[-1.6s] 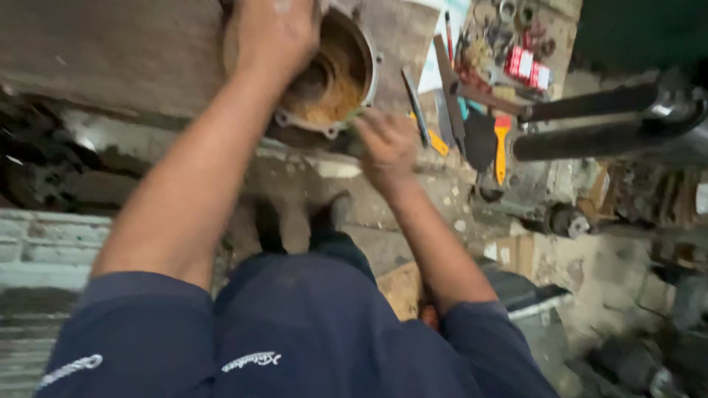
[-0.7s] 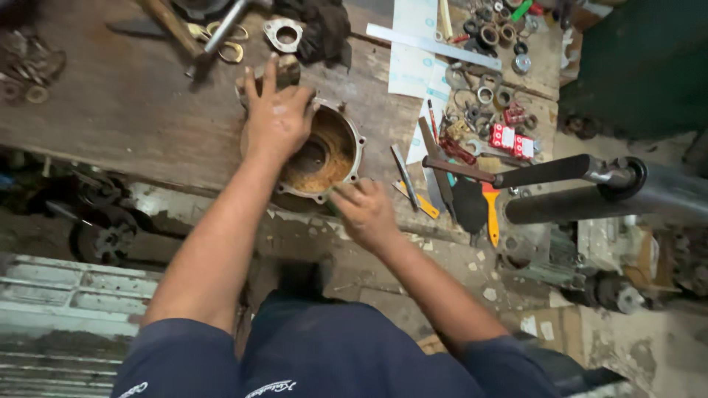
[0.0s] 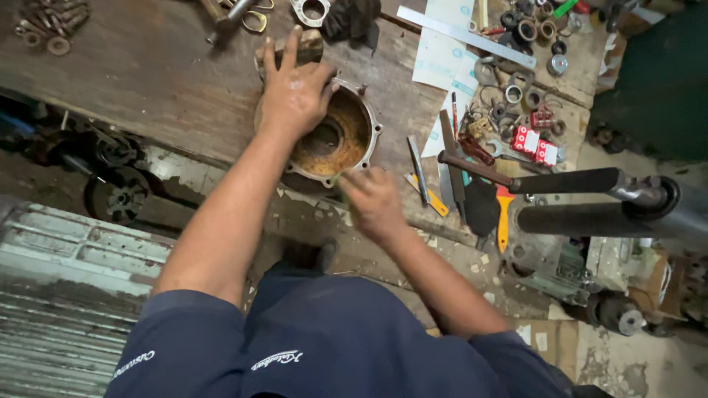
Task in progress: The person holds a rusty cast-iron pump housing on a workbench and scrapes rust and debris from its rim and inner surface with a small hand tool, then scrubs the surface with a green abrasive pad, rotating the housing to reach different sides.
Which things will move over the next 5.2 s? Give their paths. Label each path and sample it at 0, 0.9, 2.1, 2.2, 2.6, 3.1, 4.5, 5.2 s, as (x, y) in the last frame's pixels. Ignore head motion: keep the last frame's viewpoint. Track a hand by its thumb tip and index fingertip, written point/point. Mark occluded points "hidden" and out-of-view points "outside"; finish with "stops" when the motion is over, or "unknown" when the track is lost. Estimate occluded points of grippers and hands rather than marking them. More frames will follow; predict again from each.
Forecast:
green abrasive pad: (338, 181) (351, 176) (368, 159) (366, 156) (372, 163) (373, 162) (344, 184) (351, 184)
left hand: (334, 84)/(329, 70) (335, 85)/(330, 71) (337, 85)/(332, 71) (337, 85)/(332, 71) (336, 86)/(331, 71) (332, 85)/(327, 72) (337, 89)/(335, 74) (345, 91)/(342, 77)
right hand: (367, 192)/(354, 171) (376, 183)/(362, 166) (384, 177)/(367, 163) (383, 175)/(368, 160) (377, 187)/(363, 168) (382, 184)/(370, 168) (364, 194)/(354, 176) (358, 204)/(349, 185)

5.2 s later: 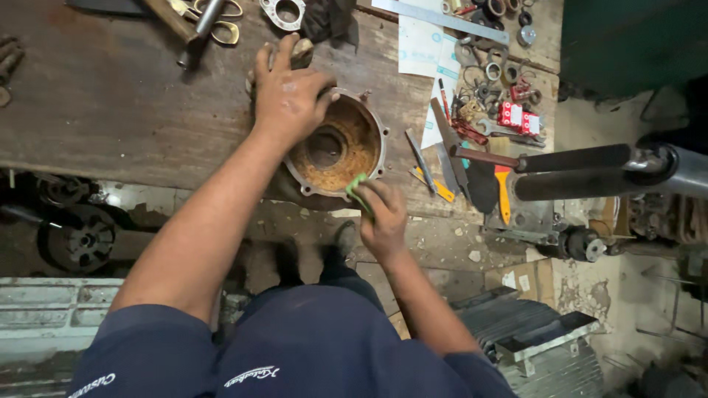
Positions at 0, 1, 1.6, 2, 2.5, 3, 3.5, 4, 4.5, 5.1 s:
rusty cast-iron pump housing: (330, 145) (329, 146) (326, 147) (327, 147) (324, 137) (318, 134) (321, 146) (316, 144) (322, 136) (320, 133)
green abrasive pad: (357, 188) (355, 192) (375, 166) (382, 171) (381, 192) (377, 191) (387, 172) (370, 130) (400, 160) (375, 160)
left hand: (335, 94)/(329, 80) (333, 96)/(327, 84) (327, 97)/(324, 84) (328, 96)/(325, 84) (309, 84)/(303, 70) (283, 94)/(268, 64) (350, 94)/(346, 64) (309, 64)/(318, 50) (314, 100)/(297, 57) (299, 92)/(294, 74)
right hand: (368, 206)/(357, 190) (370, 197)/(364, 183) (380, 194)/(372, 178) (393, 183)/(387, 171) (382, 202)/(381, 192) (378, 197)/(377, 185) (384, 180)/(385, 169) (367, 147)/(371, 132) (394, 172)/(395, 158) (378, 175)/(371, 156)

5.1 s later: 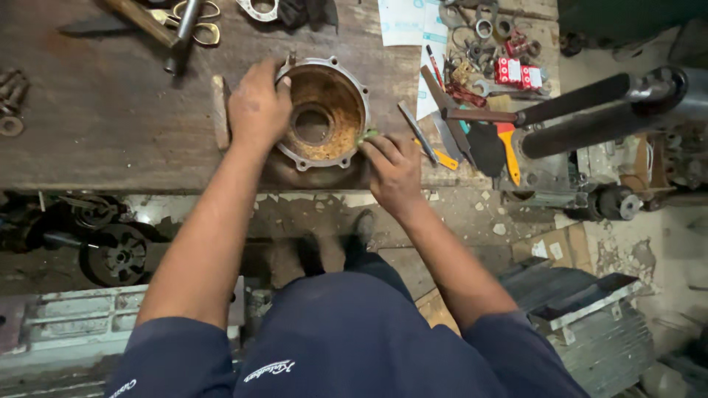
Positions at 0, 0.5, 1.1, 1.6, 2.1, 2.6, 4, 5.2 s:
green abrasive pad: (370, 136) (363, 137) (412, 150) (432, 120) stops
flat grey metal scraper blade: (446, 138) (446, 138) (446, 138) (443, 130) (441, 124) (459, 141) (387, 124) (382, 128)
left hand: (286, 80)/(278, 63) (288, 81)/(278, 64) (289, 79)/(278, 63) (283, 84)/(269, 66) (279, 78)/(264, 64) (275, 77)/(262, 60) (310, 79)/(287, 60) (310, 80)/(287, 60)
right hand: (377, 151)/(366, 133) (377, 150)/(365, 132) (415, 170)/(406, 155) (441, 146)/(443, 122) (430, 145)/(444, 135) (456, 145)/(463, 138) (384, 128)/(395, 125) (379, 137)/(389, 136)

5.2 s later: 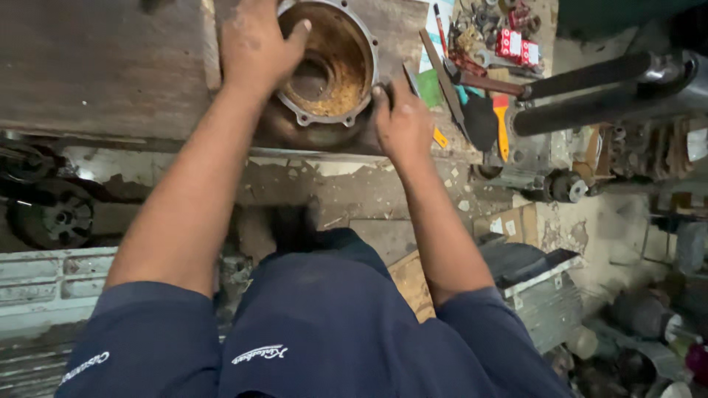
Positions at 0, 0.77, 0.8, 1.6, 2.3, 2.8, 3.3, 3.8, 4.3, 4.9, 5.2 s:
rusty cast-iron pump housing: (317, 72) (319, 70) (319, 69) (320, 69) (319, 70) (321, 68) (321, 68) (321, 68) (314, 69) (292, 72) (288, 71)
flat grey metal scraper blade: (382, 88) (381, 95) (374, 106) (372, 107) (367, 112) (361, 113) (367, 109) (351, 126) (442, 135) hidden hidden
left hand: (304, 24)/outside (308, 24)/outside (308, 24)/outside (307, 25)/outside (307, 24)/(277, 0) (308, 22)/outside (309, 25)/(280, 2) (310, 25)/(279, 5) (299, 26)/outside (277, 27)/outside (273, 24)/outside
right hand: (375, 99)/(385, 99) (373, 103)/(383, 105) (371, 104)/(383, 103) (370, 105)/(384, 102) (365, 111)/(378, 109) (362, 107)/(375, 111) (359, 110)/(369, 111) (348, 129)/(360, 133) (436, 140)/(447, 130) (409, 96)/(421, 72) (406, 87)/(420, 73)

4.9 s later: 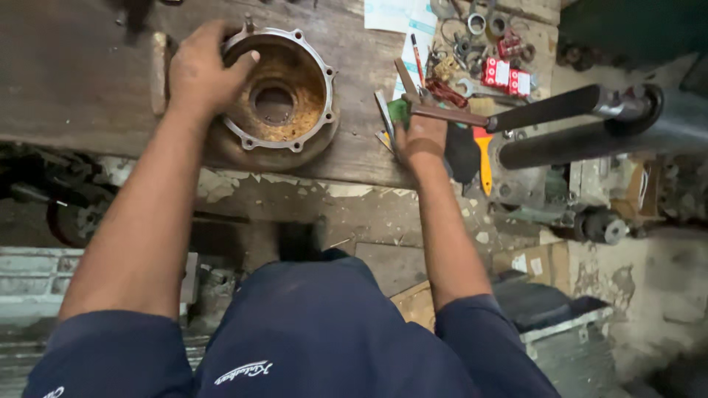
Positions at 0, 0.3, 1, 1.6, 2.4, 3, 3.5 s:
rusty cast-iron pump housing: (274, 97) (270, 97) (272, 96) (279, 89) (290, 89) stops
green abrasive pad: (398, 112) (397, 125) (357, 154) (347, 146) (310, 128) (307, 123) (305, 137)
left hand: (254, 57)/(236, 29) (250, 54)/(233, 28) (253, 47)/(230, 20) outside (269, 35)/outside (260, 37)/(263, 17) (259, 34)/(261, 15)
right hand: (399, 123)/(411, 100) (398, 114)/(412, 101) (347, 157)/(356, 137) (350, 144)/(367, 123) (350, 138)/(333, 115) (348, 147)/(331, 123) (353, 154)/(334, 126)

